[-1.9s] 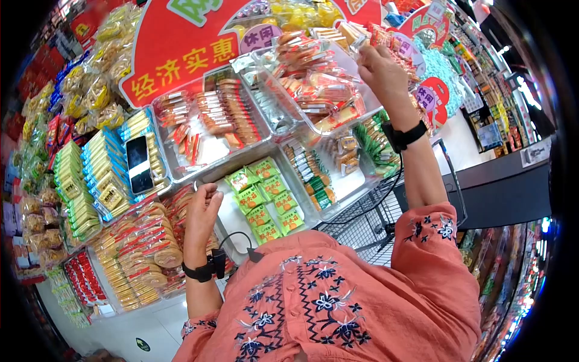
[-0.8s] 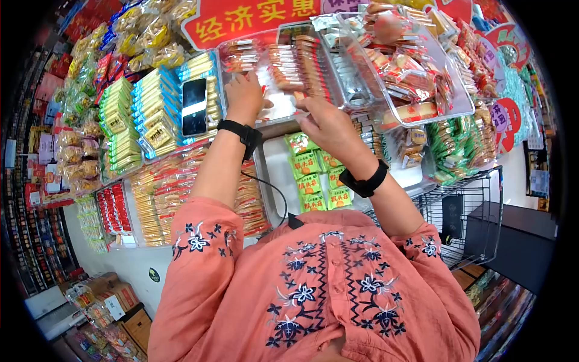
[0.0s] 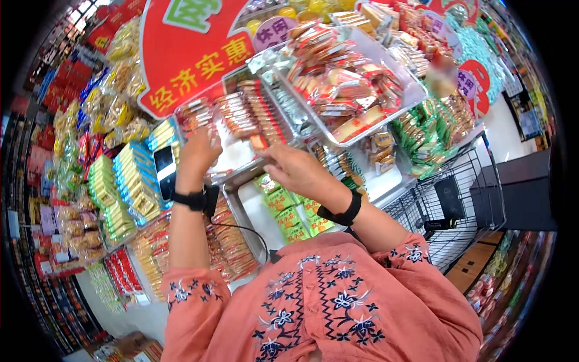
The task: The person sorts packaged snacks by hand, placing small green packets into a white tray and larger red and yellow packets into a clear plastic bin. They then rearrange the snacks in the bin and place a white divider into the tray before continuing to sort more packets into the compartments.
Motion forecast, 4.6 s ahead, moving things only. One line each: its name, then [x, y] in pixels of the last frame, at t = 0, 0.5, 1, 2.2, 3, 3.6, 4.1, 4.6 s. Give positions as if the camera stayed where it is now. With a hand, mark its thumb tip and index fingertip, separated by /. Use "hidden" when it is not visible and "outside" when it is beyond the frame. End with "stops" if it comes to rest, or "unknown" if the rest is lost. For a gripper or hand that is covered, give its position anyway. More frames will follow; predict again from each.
small bunch of red-edged snack packets: [208, 138] [299, 77] [381, 37] hidden hidden hidden hidden hidden
bundle of red and clear snack packets: [195, 116] [195, 116] [195, 116] [200, 116] [200, 118] [202, 118] [207, 127] [214, 140]
left hand: [217, 144]/[207, 137] [296, 95]/[291, 70] [240, 89]/[235, 77] [204, 123]/[204, 93] [209, 128]/[204, 96] [212, 130]/[205, 96] [219, 141]/[205, 107] [225, 127]/[199, 115]
right hand: [268, 169]/[266, 156] [301, 104]/[317, 59] [375, 47]/[386, 19] [302, 160]/[293, 142] [288, 174]/[283, 166] [285, 174]/[279, 170] [257, 153]/[251, 150] [217, 148]/[219, 151]

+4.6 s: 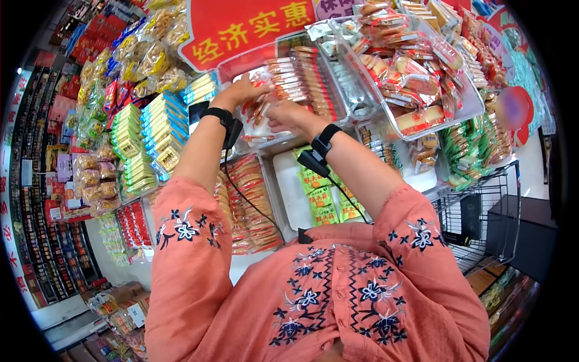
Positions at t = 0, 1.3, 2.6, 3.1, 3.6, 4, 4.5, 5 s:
bundle of red and clear snack packets: [259, 101] [313, 41] hidden hidden hidden hidden hidden hidden
single red-edged cracker packet: [259, 138] hidden [269, 133] [280, 98] hidden hidden hidden hidden
long stack of red and white cracker packets: [287, 79] [287, 79] [287, 79] [287, 79] [290, 80] [292, 84] [287, 89] [275, 89]
left hand: [274, 90]/[245, 74] [337, 32]/[298, 13] [271, 131]/[266, 128] [276, 103]/[265, 104] [289, 66]/[281, 54] [299, 66]/[282, 59] [292, 70]/[275, 61] [273, 81]/[255, 82]
right hand: [263, 111]/[264, 115] [316, 80]/[317, 57] [345, 137]/[343, 120] [325, 127]/[321, 116] [298, 99]/[293, 101] [291, 94]/[286, 96] [291, 95]/[291, 92] [288, 97]/[290, 90]

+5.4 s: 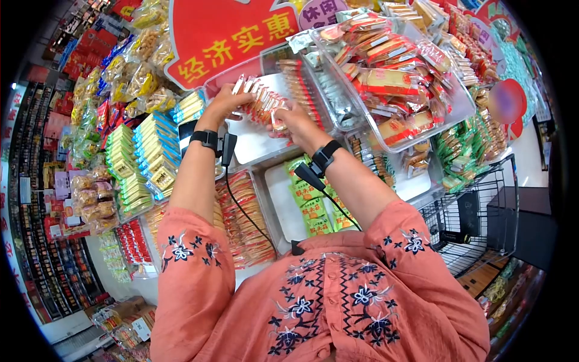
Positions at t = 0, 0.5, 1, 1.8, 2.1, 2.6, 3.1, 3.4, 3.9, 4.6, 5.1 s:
long stack of red and white cracker packets: [259, 102] [257, 104] [270, 51] [417, 54] [423, 59] [407, 52] [405, 47] stops
short stack of red-edged cracker packets: [289, 69] [289, 69] [289, 69] [289, 69] [289, 69] [289, 69] [289, 69] [293, 69] [290, 71] [283, 71] [276, 75]
left hand: [256, 96]/[248, 92] [251, 99]/[248, 96] [259, 57]/[246, 42] [420, 34]/[391, 11] [427, 59]/[410, 19] [392, 48]/[377, 15] [289, 82]/[280, 54] [300, 80]/[288, 56] [292, 80]/[283, 61] [278, 78]/[287, 67] [285, 94]/[284, 75]
right hand: [272, 112]/[273, 106] [270, 111]/[265, 107] [315, 85]/[316, 58] [462, 82]/[453, 72] [467, 84]/[472, 74] [462, 82]/[468, 74] [345, 170]/[341, 164] [337, 157]/[331, 155] [331, 149]/[327, 149] [332, 154]/[329, 154] [329, 159]/[326, 158]

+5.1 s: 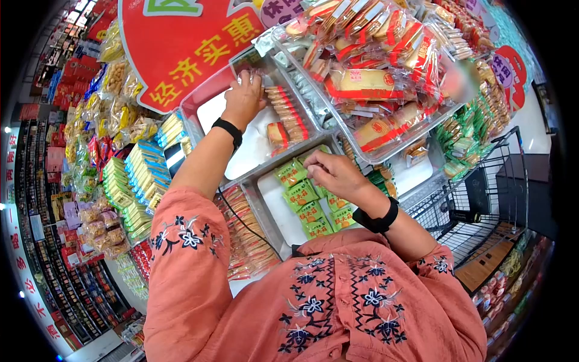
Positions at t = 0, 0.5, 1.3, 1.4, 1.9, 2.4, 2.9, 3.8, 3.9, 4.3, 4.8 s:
short stack of red-edged cracker packets: [249, 81] [240, 88] [249, 90] [240, 92] [238, 40] [304, 33] [308, 33] [303, 37] stops
single red-edged cracker packet: hidden hidden hidden hidden hidden hidden hidden [295, 4] [283, 15] [269, 23] [276, 22]
left hand: [262, 100]/[256, 80] [244, 92]/[234, 82] [260, 97]/[247, 84] [252, 97]/[241, 84] [234, 48]/[214, 32] [307, 24]/[269, 16] [306, 42]/[284, 22] outside/[298, 1] [274, 1]/[275, 2] [261, 24]/[255, 17] [281, 28]/[267, 21]
right hand: [311, 169]/[309, 167] [309, 173]/[306, 170] [321, 190]/[318, 185] [321, 190]/[318, 185] [319, 198]/[316, 191] [330, 202]/[327, 196] [322, 201]/[320, 196] [319, 196]/[317, 191] [326, 196]/[324, 191] [320, 193]/[318, 189] [315, 187]/[315, 184]

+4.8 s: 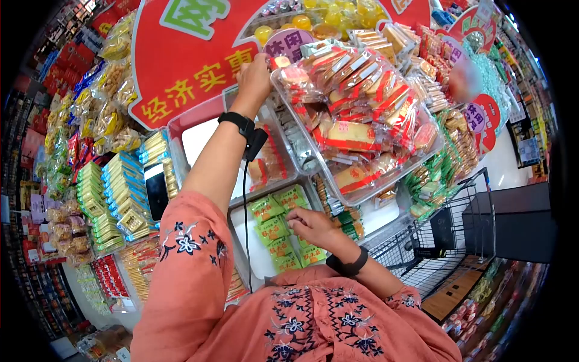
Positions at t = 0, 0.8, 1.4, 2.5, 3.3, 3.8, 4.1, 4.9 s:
single red-edged cracker packet: [276, 62] [282, 59] [233, 116] hidden hidden hidden hidden hidden
thick stack of red-edged cracker packets: [274, 158] [274, 158] [274, 158] [270, 144] [268, 135] [265, 134] [264, 134] [247, 129]
left hand: [279, 69]/[268, 60] [287, 67]/[274, 52] [234, 113]/[231, 105] [263, 146]/[263, 117] [263, 141]/[263, 116] [260, 143]/[265, 118] [257, 144]/[266, 118] [249, 138]/[245, 129]
right hand: [291, 223]/[290, 220] [285, 219]/[284, 216] [275, 201]/[272, 198] [289, 202]/[286, 201] [280, 183]/[276, 176] [262, 155]/[259, 153] [263, 151]/[260, 148] [265, 178]/[263, 169]

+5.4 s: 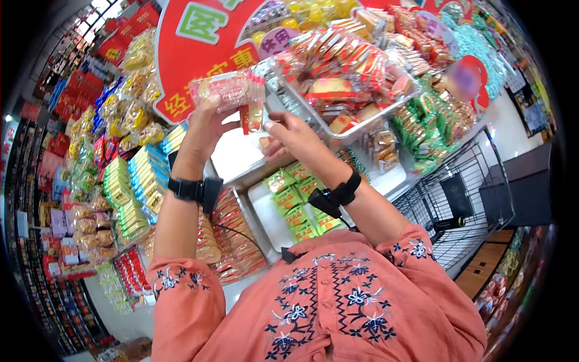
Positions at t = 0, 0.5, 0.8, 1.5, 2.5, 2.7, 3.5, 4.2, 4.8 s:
thick stack of red-edged cracker packets: [226, 91] [288, 82] [326, 85] [341, 96] stops
single red and yellow cracker packet: [252, 117] [319, 128] [369, 117] [383, 98] [398, 87] stops
few red-edged biscuit packets: [268, 144] [268, 144] [268, 144] [268, 144] [268, 144] [268, 144] [276, 140] [275, 139] [281, 134]
left hand: [217, 96]/[234, 87] [261, 84]/[293, 76] [307, 72]/[326, 77] [351, 106]/[318, 86] [267, 151]/[258, 143] [273, 145]/[260, 132] [275, 144]/[258, 150] [273, 139]/[261, 149] [284, 143]/[274, 122]
right hand: [267, 124]/[268, 121] [325, 128]/[324, 120] [383, 127]/[376, 116] [402, 107]/[396, 93] [444, 73]/[427, 64] [396, 152]/[383, 146] [320, 176]/[313, 175] [317, 179]/[311, 179] [317, 181]/[313, 182]

